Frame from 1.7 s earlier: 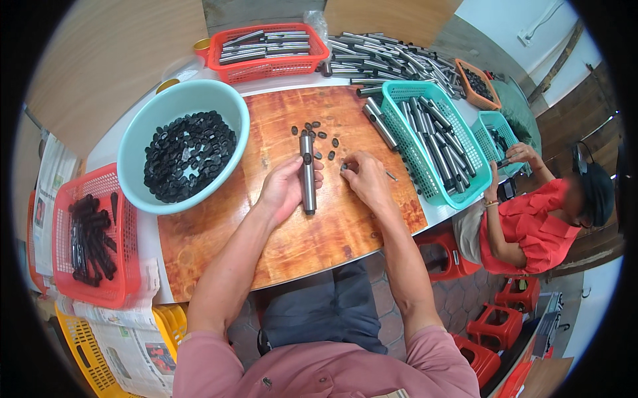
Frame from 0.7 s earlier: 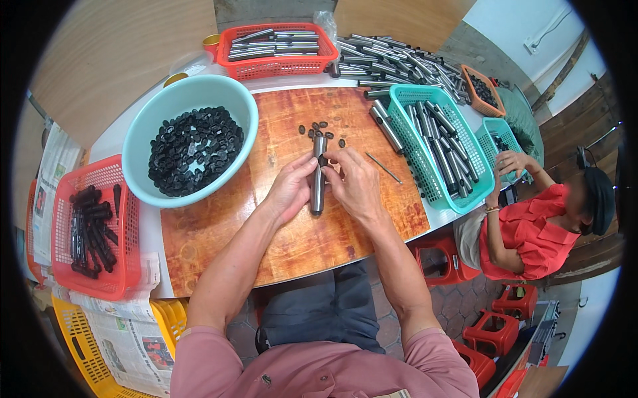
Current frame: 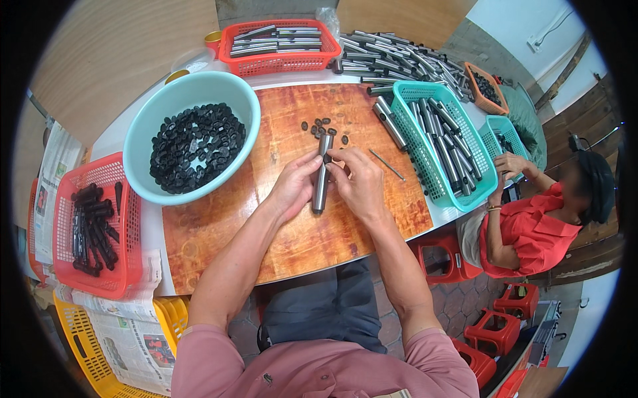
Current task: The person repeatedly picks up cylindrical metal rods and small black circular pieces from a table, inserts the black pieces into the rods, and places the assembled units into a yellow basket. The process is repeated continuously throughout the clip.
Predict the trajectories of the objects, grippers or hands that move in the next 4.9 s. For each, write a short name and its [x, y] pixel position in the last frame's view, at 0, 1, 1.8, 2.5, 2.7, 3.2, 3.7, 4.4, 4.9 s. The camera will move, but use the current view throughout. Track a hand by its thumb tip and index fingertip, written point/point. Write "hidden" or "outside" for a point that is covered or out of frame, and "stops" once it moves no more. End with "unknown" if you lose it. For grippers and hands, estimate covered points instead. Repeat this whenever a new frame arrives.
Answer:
steel cylindrical rod with black end: [322, 173] [315, 182] [324, 182] [328, 190] [327, 192] [331, 196] [341, 201] [340, 197] [345, 196]
left hand: [319, 156]/[332, 148] [319, 155]/[334, 166] [325, 189]/[332, 168] [328, 197]/[330, 181] [328, 199]/[330, 185] [335, 203]/[335, 188] [339, 210]/[338, 198] [341, 207]/[338, 194] [342, 203]/[335, 195]
right hand: [332, 165]/[333, 154] [338, 166]/[341, 158] [337, 169]/[333, 164] [346, 189]/[341, 176] [340, 178]/[339, 174] [323, 154]/[332, 157] [332, 154]/[341, 162] [336, 156]/[343, 164] [344, 151]/[348, 161]

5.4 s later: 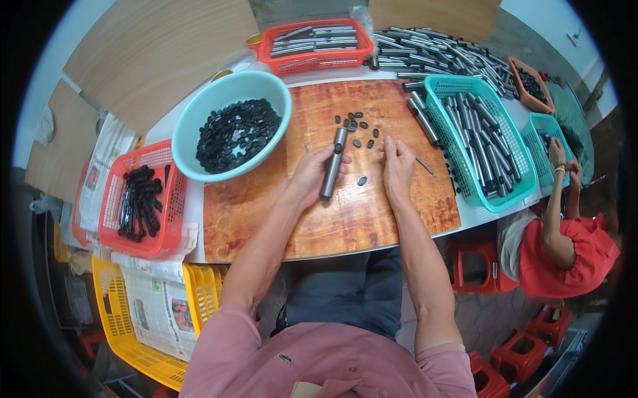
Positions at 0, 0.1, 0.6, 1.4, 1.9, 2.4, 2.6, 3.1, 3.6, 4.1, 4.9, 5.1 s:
steel cylindrical rod with black end: [334, 164] [331, 163] [339, 158] [340, 157] [340, 156] [341, 156] [343, 158] [349, 163] [353, 169] [350, 170] [344, 172] [345, 173]
small black oval button: [362, 181] [362, 181] [362, 181] [374, 175] [358, 179] [366, 178] [365, 178] [358, 155] [352, 154] [355, 154] hidden hidden
left hand: [329, 143]/[343, 150] [325, 141]/[340, 148] [333, 140]/[345, 143] [332, 140]/[344, 141] [331, 138]/[343, 139] [332, 137]/[346, 142] [335, 139]/[351, 143] [344, 146]/[357, 142] [350, 151]/[363, 143] [348, 151]/[359, 149] [343, 148]/[361, 155] [345, 148]/[361, 155]
right hand: [388, 137]/[382, 152] [387, 137]/[380, 153] [371, 163]/[376, 161] [375, 181]/[381, 176] [369, 187]/[365, 174] [370, 187]/[370, 173] [371, 186]/[373, 175] [366, 164]/[371, 151] [360, 162]/[363, 151] [358, 162]/[362, 151] [368, 140]/[372, 134] [368, 144]/[372, 140]

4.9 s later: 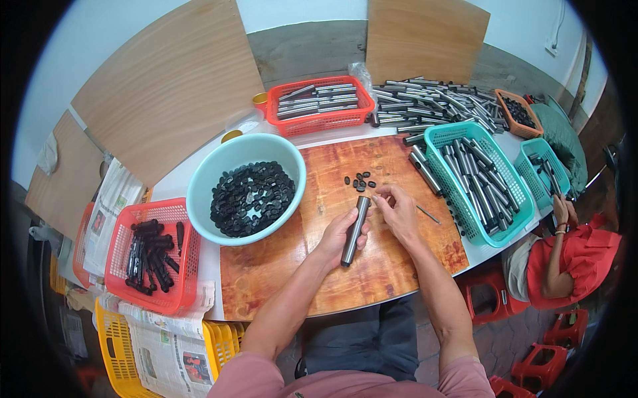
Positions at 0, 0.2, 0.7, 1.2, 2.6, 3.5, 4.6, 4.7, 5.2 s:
left hand: [353, 208]/[370, 213] [355, 209]/[370, 213] [355, 209]/[369, 211] [353, 210]/[370, 211] [351, 210]/[368, 210] [356, 213]/[373, 212] [351, 209]/[368, 219] [351, 209]/[367, 220] [368, 219]/[376, 219]

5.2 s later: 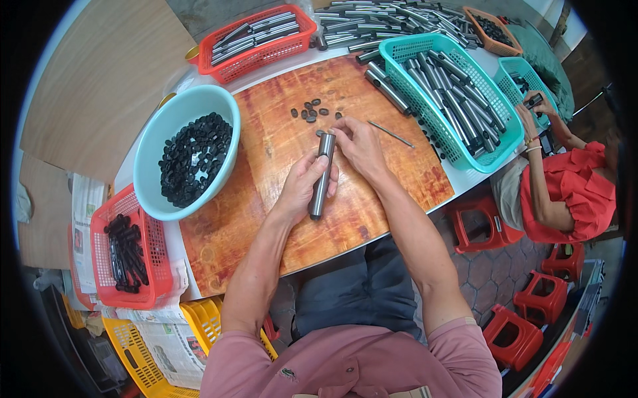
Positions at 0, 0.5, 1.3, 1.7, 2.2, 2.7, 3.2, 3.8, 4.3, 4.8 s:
steel cylindrical rod with black end: [322, 176] [319, 174] [297, 157] [282, 148] [286, 145] [287, 146] [288, 146] [288, 144] [296, 150] [304, 152]
small black oval button: hidden hidden hidden hidden hidden [322, 99] [326, 102] [331, 97] [338, 162] [340, 162]
left hand: [324, 153]/[336, 151] [321, 153]/[333, 152] [300, 145]/[300, 133] [271, 135]/[281, 131] [276, 133]/[284, 130] [277, 133]/[285, 128] [279, 133]/[286, 127] [279, 134]/[288, 128] [287, 135]/[300, 124] [294, 136]/[309, 128]
right hand: [334, 131]/[334, 130] [335, 130]/[336, 130] [329, 136]/[328, 132] [335, 108]/[332, 105] [317, 106]/[312, 105] [331, 98]/[323, 94] [328, 98]/[324, 94] [332, 101]/[330, 93] [343, 163]/[343, 151] [343, 166]/[345, 154]

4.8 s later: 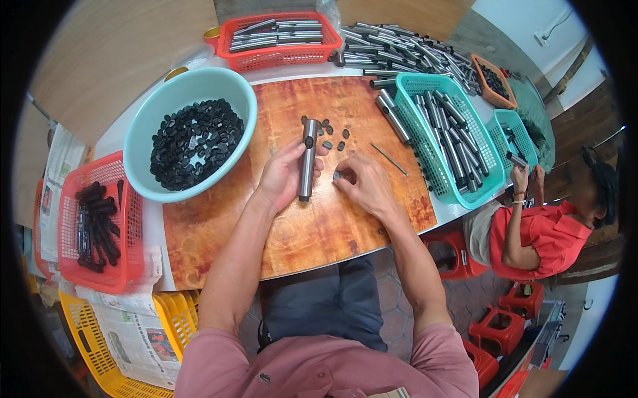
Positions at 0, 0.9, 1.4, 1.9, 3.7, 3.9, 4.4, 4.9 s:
steel cylindrical rod with black end: [308, 159] [316, 165] [310, 170] [325, 182] [321, 201] [323, 207] [318, 214] [116, 315]
small black oval button: [337, 176] [321, 150] hidden hidden hidden hidden hidden hidden
left hand: [302, 143]/[317, 138] [314, 148]/[328, 139] [309, 147]/[327, 151] [336, 176]/[342, 163] [333, 207]/[329, 194] [334, 210]/[330, 198] [324, 204]/[321, 206] [110, 304]/[118, 295]
right hand: [339, 180]/[343, 169] [324, 158]/[326, 145] [334, 158]/[339, 147] [349, 149]/[344, 147] [326, 161]/[335, 156] [328, 163]/[339, 158] [364, 137]/[355, 149] [361, 131]/[357, 142]

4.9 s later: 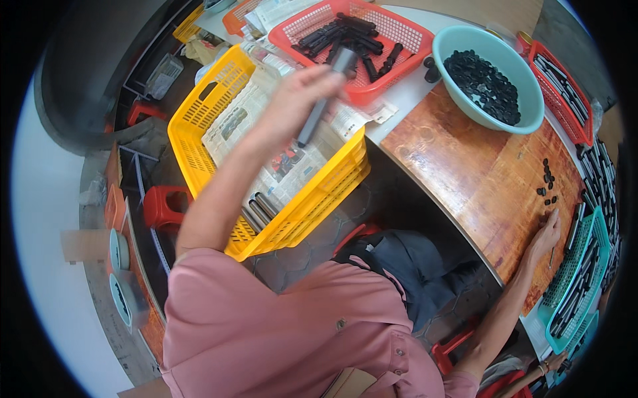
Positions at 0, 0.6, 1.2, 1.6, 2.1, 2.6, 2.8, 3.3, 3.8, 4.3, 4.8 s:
steel cylindrical rod with black end: [324, 98] [266, 185] [283, 208] [285, 213] [291, 217] [285, 218] [280, 212] [280, 212] [280, 212] [286, 210] [286, 216]
left hand: [343, 85]/[349, 91] [274, 188]/[279, 175] [273, 206]/[282, 201] [274, 208]/[284, 205] [285, 223]/[298, 222] [275, 219]/[290, 210] [260, 204]/[268, 193] [254, 213]/[249, 206] [255, 204]/[248, 201] [278, 211]/[286, 206] [277, 215]/[286, 212]
right hand: [556, 210]/[546, 214] [554, 211]/[547, 220] [554, 210]/[547, 224] stops

